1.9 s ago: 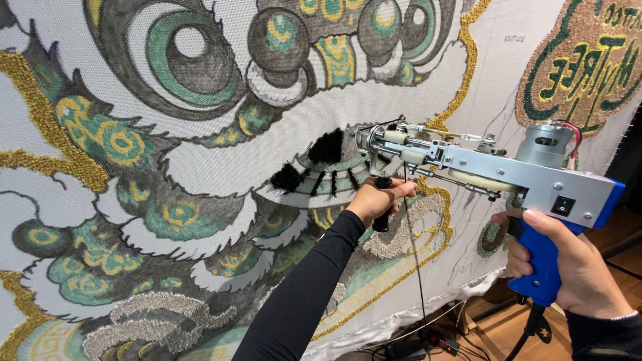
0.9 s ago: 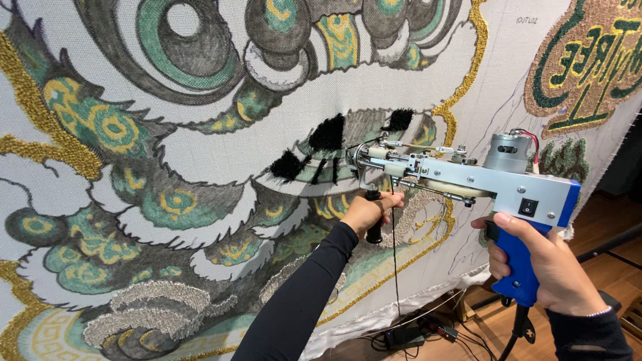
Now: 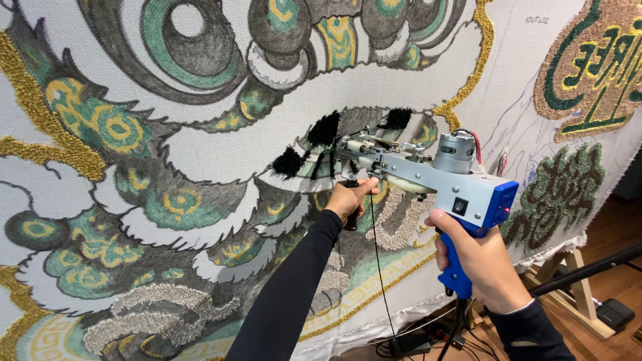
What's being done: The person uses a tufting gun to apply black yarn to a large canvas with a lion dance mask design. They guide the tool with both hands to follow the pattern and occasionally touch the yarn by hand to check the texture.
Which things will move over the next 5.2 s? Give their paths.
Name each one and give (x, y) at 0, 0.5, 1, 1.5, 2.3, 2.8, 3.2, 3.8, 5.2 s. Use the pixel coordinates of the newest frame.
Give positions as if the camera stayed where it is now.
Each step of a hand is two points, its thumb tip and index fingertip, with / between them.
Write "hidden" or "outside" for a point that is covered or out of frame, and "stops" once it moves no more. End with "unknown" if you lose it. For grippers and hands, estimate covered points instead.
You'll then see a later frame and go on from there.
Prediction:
blue and silver tufting gun: (441, 183) (440, 173) (444, 167) (450, 154) (459, 150) (532, 171) (520, 192) (506, 193) (445, 177)
left hand: (376, 180)/(375, 182) (372, 173)/(369, 183) (372, 167)/(372, 174) (373, 158)/(374, 166) (379, 154)/(379, 159) (421, 171)/(425, 175) (416, 189)/(416, 185) (410, 195)/(413, 201) (375, 176)/(378, 178)
right hand: (437, 215)/(433, 225) (434, 204)/(429, 218) (436, 197)/(432, 212) (440, 187)/(434, 200) (452, 185)/(437, 195) (546, 214)/(508, 221) (533, 234)/(503, 241) (514, 233)/(493, 241) (434, 207)/(430, 221)

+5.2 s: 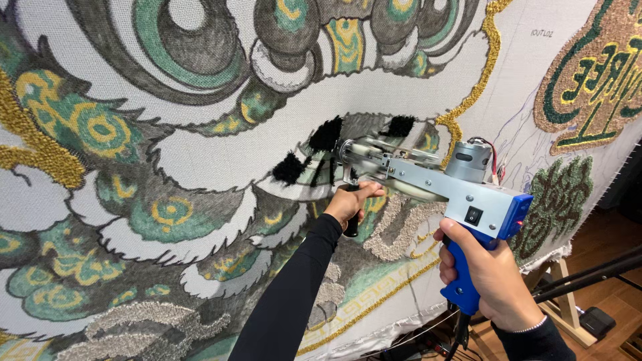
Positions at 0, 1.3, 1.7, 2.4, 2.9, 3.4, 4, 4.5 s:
blue and silver tufting gun: (452, 191) (459, 171) (460, 166) (463, 163) (467, 163) (524, 174) (545, 208) (523, 213)
left hand: (376, 186)/(378, 188) (376, 166)/(378, 173) (376, 164)/(377, 168) (373, 161)/(372, 164) (376, 161)/(372, 165) (409, 175)/(414, 177) (425, 199)/(423, 204) (419, 211)/(410, 219)
right hand: (447, 223)/(441, 237) (452, 204)/(441, 220) (452, 201)/(442, 217) (455, 198)/(433, 210) (461, 195)/(435, 210) (530, 214)/(491, 221) (556, 248)/(516, 249) (536, 254)/(506, 256)

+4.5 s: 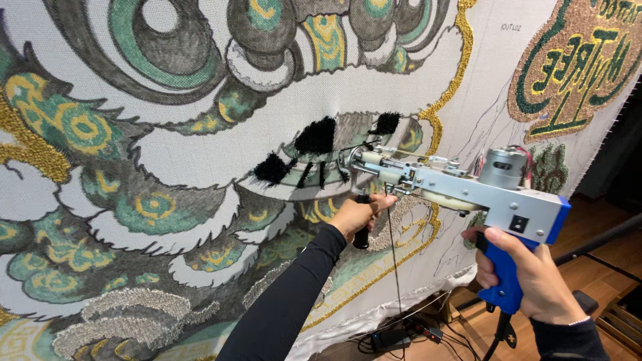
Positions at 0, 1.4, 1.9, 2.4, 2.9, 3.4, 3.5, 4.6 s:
blue and silver tufting gun: (485, 197) (468, 193) (439, 188) (422, 183) (428, 175) (431, 166) (431, 165) (463, 156)
left hand: (393, 199)/(386, 208) (384, 195)/(383, 201) (371, 186)/(365, 198) (357, 180)/(358, 187) (359, 171)/(353, 188) (360, 165)/(366, 173) (362, 163)/(365, 175) (373, 159)/(381, 160)
right hand: (492, 233)/(468, 237) (469, 226)/(451, 232) (437, 220)/(427, 225) (414, 211)/(412, 223) (418, 202)/(412, 214) (420, 195)/(416, 207) (419, 192)/(415, 205) (461, 190)/(441, 197)

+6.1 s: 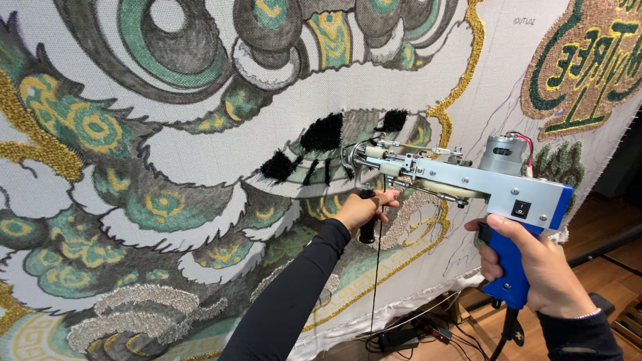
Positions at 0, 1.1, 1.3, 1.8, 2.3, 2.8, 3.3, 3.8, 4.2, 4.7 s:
blue and silver tufting gun: (485, 185) (437, 179) (437, 175) (437, 168) (439, 159) (440, 154) (441, 150) (443, 144) (451, 146) (516, 163)
left hand: (390, 195)/(397, 194) (364, 178)/(369, 183) (364, 172)/(367, 180) (363, 168)/(365, 175) (363, 158)/(366, 165) (362, 155)/(364, 160) (360, 151)/(365, 155) (360, 147)/(365, 151) (369, 150)/(373, 150) (406, 161)/(415, 164)
right hand: (492, 220)/(470, 228) (429, 206)/(425, 221) (429, 201)/(423, 217) (427, 195)/(422, 210) (426, 187)/(422, 200) (428, 184)/(421, 198) (426, 178)/(413, 194) (427, 174)/(418, 192) (441, 178)/(424, 190) (526, 201)/(490, 205)

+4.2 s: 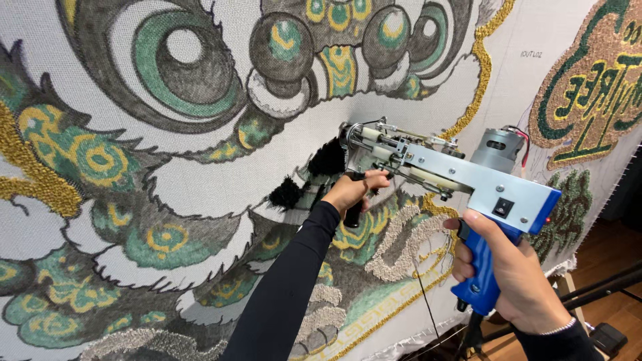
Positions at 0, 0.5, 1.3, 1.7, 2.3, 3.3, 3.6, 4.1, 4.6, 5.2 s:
blue and silver tufting gun: (475, 179) (546, 200) (518, 224) (509, 219) (458, 212) (462, 199) (464, 191) (468, 184) (471, 177) (518, 192)
left hand: (384, 180)/(386, 179) (426, 194)/(433, 196) (417, 226)/(422, 228) (411, 222)/(416, 226) (383, 207)/(385, 210) (378, 194)/(383, 200) (379, 187)/(383, 193) (380, 182)/(383, 185) (380, 173)/(384, 179) (407, 185)/(415, 187)
right hand: (471, 216)/(450, 227) (561, 241)/(518, 243) (534, 268)/(509, 272) (523, 262)/(501, 269) (462, 248)/(452, 259) (458, 232)/(452, 248) (462, 226)/(453, 242) (463, 220)/(454, 237) (464, 212)/(454, 228) (523, 231)/(488, 237)

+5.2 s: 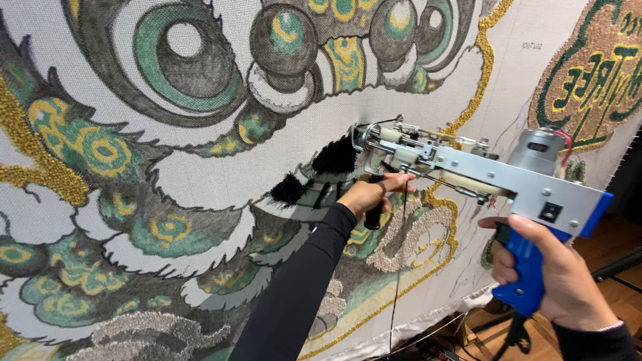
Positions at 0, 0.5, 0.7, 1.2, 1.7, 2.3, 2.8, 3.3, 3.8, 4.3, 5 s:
blue and silver tufting gun: (513, 183) (579, 208) (581, 212) (543, 219) (521, 217) (508, 212) (507, 211) (512, 213) (493, 208) (454, 210) (458, 199)
left hand: (405, 177)/(413, 179) (445, 198)/(449, 200) (448, 205)/(448, 208) (426, 218)/(433, 219) (415, 222)/(421, 226) (406, 215)/(411, 214) (406, 216)/(412, 217) (411, 217)/(413, 217) (402, 209)/(404, 215) (379, 201)/(381, 201) (375, 190)/(378, 192)
right hand: (516, 219)/(483, 226) (586, 251)/(537, 251) (591, 258)/(540, 256) (557, 258)/(517, 263) (536, 254)/(506, 263) (521, 249)/(492, 258) (519, 249)/(494, 259) (525, 252)/(500, 263) (499, 246)/(480, 255) (451, 243)/(443, 248) (448, 229)/(440, 242)

